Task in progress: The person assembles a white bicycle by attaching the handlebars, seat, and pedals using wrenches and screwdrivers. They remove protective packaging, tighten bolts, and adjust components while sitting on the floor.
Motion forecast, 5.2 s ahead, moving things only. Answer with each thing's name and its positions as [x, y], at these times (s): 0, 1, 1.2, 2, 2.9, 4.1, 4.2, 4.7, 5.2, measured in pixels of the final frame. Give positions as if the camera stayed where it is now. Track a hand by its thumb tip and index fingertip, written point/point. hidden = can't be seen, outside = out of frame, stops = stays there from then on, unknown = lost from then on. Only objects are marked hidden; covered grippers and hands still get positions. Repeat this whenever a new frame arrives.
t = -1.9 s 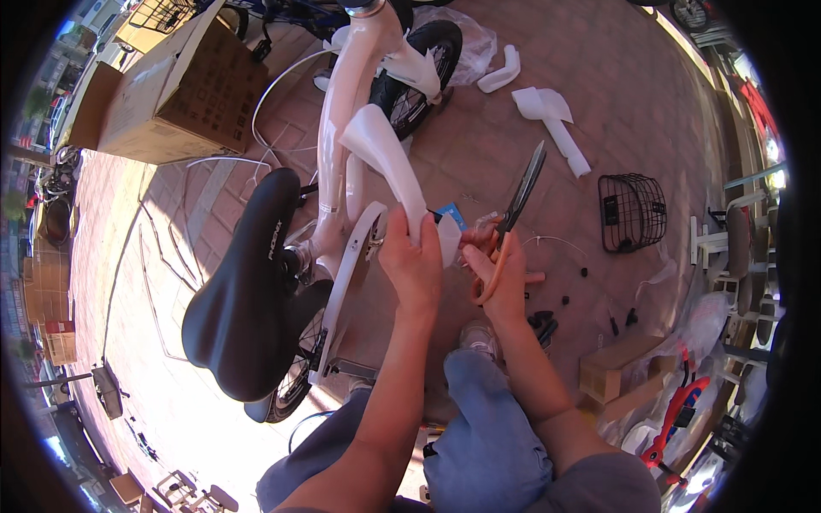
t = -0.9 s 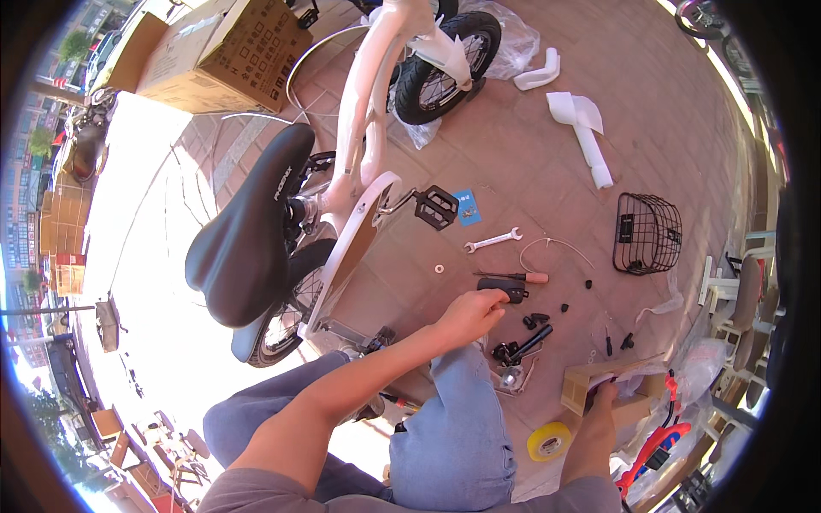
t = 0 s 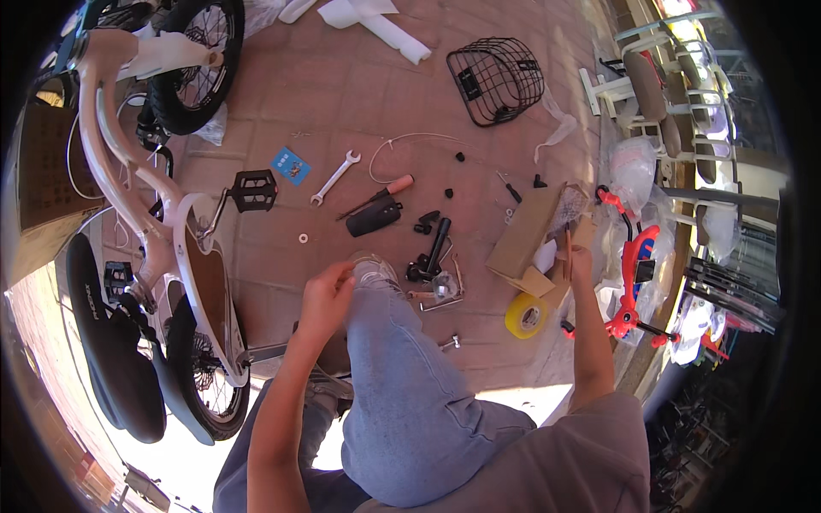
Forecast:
orange-handled scissors: [568, 250] [353, 264] [354, 263] [372, 280] [314, 295] hidden hidden [308, 294] [308, 294]
white foam wrap sheet: [545, 256] [545, 256] [545, 256] [545, 256] [544, 236] [556, 199] [550, 192] [562, 273] [562, 273]
small cardboard box: [532, 241] [523, 238] [541, 258] stops
left hand: [350, 280]/[349, 266] [342, 254]/[347, 245] [339, 254]/[347, 244] [351, 262]/[365, 265] [280, 293]/[281, 287] [450, 439]/[445, 424] [427, 436]/[422, 421] [137, 406]/[130, 393] [128, 376]/[130, 350]
right hand: [556, 251]/[559, 255] [550, 229]/[551, 227] [536, 241]/[537, 217] [467, 230]/[463, 222] [560, 224]/[558, 211] [552, 227]/[563, 217] [548, 231]/[554, 218] [551, 163]/[539, 171] [144, 72]/[160, 71]

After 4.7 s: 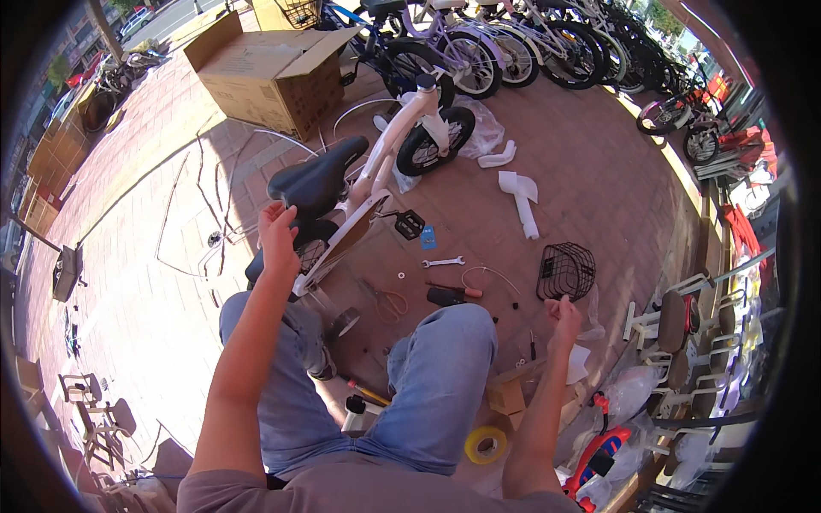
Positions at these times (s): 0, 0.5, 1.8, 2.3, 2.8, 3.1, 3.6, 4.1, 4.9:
white children's bicycle: [369, 180] [367, 179] [454, 215] [454, 195] [409, 180] [390, 185] [411, 180] [428, 176] [389, 108]
left hand: [294, 208]/[284, 205] [306, 199]/[307, 199] [352, 123]/[352, 130] [374, 131]/[378, 130] [340, 212]/[354, 209] [324, 209]/[339, 205] [349, 206]/[358, 203] [340, 205]/[346, 203] [394, 223]/[407, 227]
right hand: [562, 298]/[554, 301] [426, 129]/[426, 134] [536, 178]/[537, 181] [496, 170]/[500, 171] [395, 146]/[417, 156] [392, 162]/[395, 164] [402, 165]/[419, 171] [429, 165]/[436, 160] [370, 66]/[378, 64]

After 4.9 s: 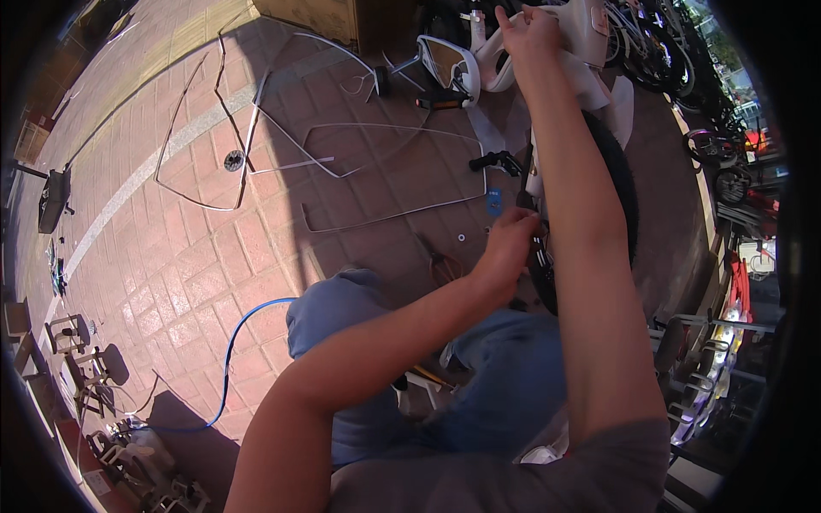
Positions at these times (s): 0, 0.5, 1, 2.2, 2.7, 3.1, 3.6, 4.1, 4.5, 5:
white children's bicycle: [526, 58] [506, 60] [471, 109] [452, 166] [464, 156] stops
black handlebar with brake cables: [503, 164] [503, 164] [503, 164] [670, 224] [665, 251] [678, 266] [673, 255] [672, 258] [650, 240] [645, 236]
round black cap: [668, 182] [668, 182] [668, 182] [668, 182] [668, 182] [554, 210] [578, 208] [573, 204] [561, 202] [565, 203]
left hand: [538, 216]/[542, 221] [523, 233]/[537, 233] [434, 208]/[458, 232] [432, 251]/[444, 258] [480, 167]/[455, 142] [500, 191]/[490, 164] [501, 173]/[491, 155] [503, 169]/[489, 155] [471, 151]/[464, 136] [466, 141]/[469, 137]
right hand: [525, 3]/[527, 3] outside [536, 200]/[526, 203] [675, 192]/[669, 200] [665, 210]/[645, 224] [672, 229]/[650, 238] [662, 220]/[645, 231] [656, 223]/[642, 235] [647, 206]/[635, 213] [647, 202]/[636, 207]

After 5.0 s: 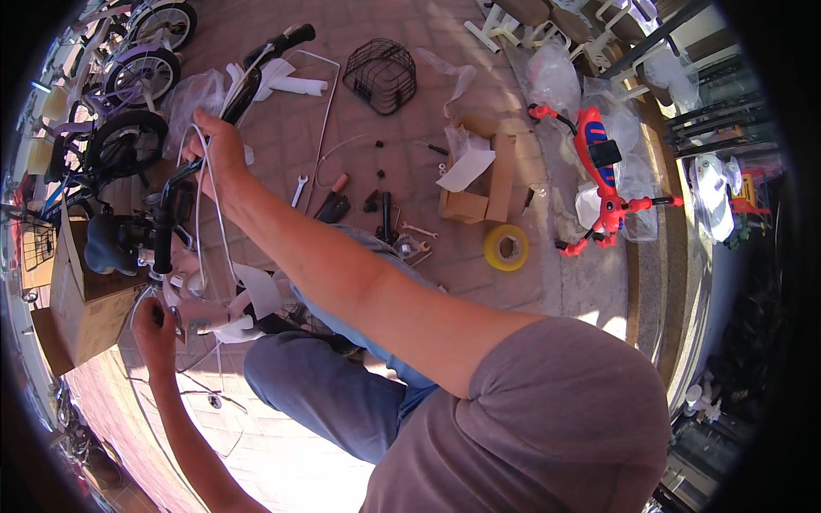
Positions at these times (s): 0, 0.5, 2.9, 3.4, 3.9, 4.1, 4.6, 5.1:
black handlebar with brake cables: [216, 139] [218, 144] [218, 156] [219, 162] [185, 173] [175, 218] [103, 315] [237, 428]
round black cap: [156, 314] [112, 360] hidden hidden hidden hidden hidden hidden
left hand: [162, 312]/[159, 311] [109, 354]/[110, 351] unknown
right hand: [200, 111]/[200, 135] [203, 113]/[208, 131] [211, 107]/[234, 128] [212, 115]/[238, 135] [187, 141]/[218, 143] [186, 189]/[209, 184] [185, 247]/[170, 231] [402, 154]/[398, 155]

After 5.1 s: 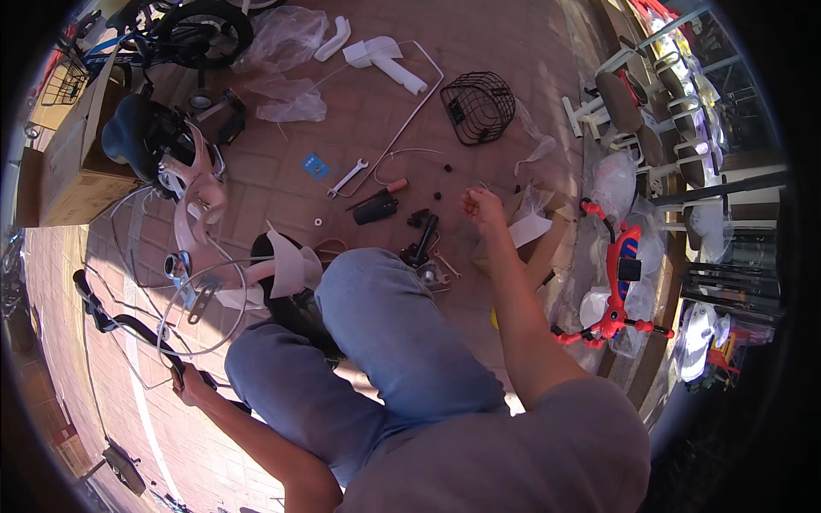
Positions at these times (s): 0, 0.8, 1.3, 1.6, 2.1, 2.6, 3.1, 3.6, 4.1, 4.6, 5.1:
black handlebar with brake cables: [180, 372] [236, 321] [270, 335] [235, 354] [241, 401] stops
black handlebar stem: [421, 241] hidden hidden [422, 260] [481, 404] outside [508, 344] [479, 292] [356, 349] [95, 264] [99, 270]
left hand: [169, 382]/[180, 388] [208, 362]/[211, 349] [274, 379]/[267, 373] [214, 400]/[208, 391] [424, 311]/[427, 302] [395, 464]/[387, 484] [229, 396]/[227, 404] [395, 244]/[378, 212] [340, 268]/[327, 249] [178, 217]/[142, 201] [182, 234]/[192, 214]
right hand: [470, 190]/[466, 189] [414, 247]/[423, 248] [422, 239]/[432, 238] [433, 233]/[434, 228] [474, 342]/[471, 318] [469, 483]/[478, 463] [487, 303]/[502, 299] [470, 226]/[436, 220] [434, 185]/[360, 238] [143, 224]/[113, 186] [132, 230]/[117, 217]

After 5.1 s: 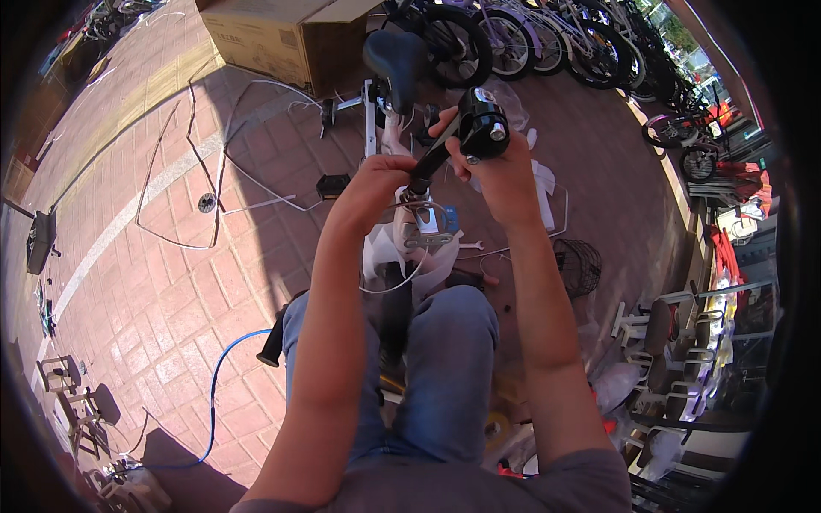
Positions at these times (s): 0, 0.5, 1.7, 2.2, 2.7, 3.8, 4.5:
black handlebar stem: [458, 141] [448, 128] [427, 136] [432, 138] [443, 139] [458, 145] [462, 133]
left hand: [412, 177]/[429, 174] [412, 195]/[419, 186] [418, 190]/[429, 172] [450, 174]/[445, 166] [460, 174]/[454, 164] [459, 166]/[449, 166] [468, 159]/[459, 159]
right hand: [455, 146]/[446, 122] [444, 136]/[438, 117] [431, 140]/[427, 126] [469, 135]/[462, 105] [455, 95]/[458, 86] [459, 107]/[473, 100] [461, 96]/[480, 94]

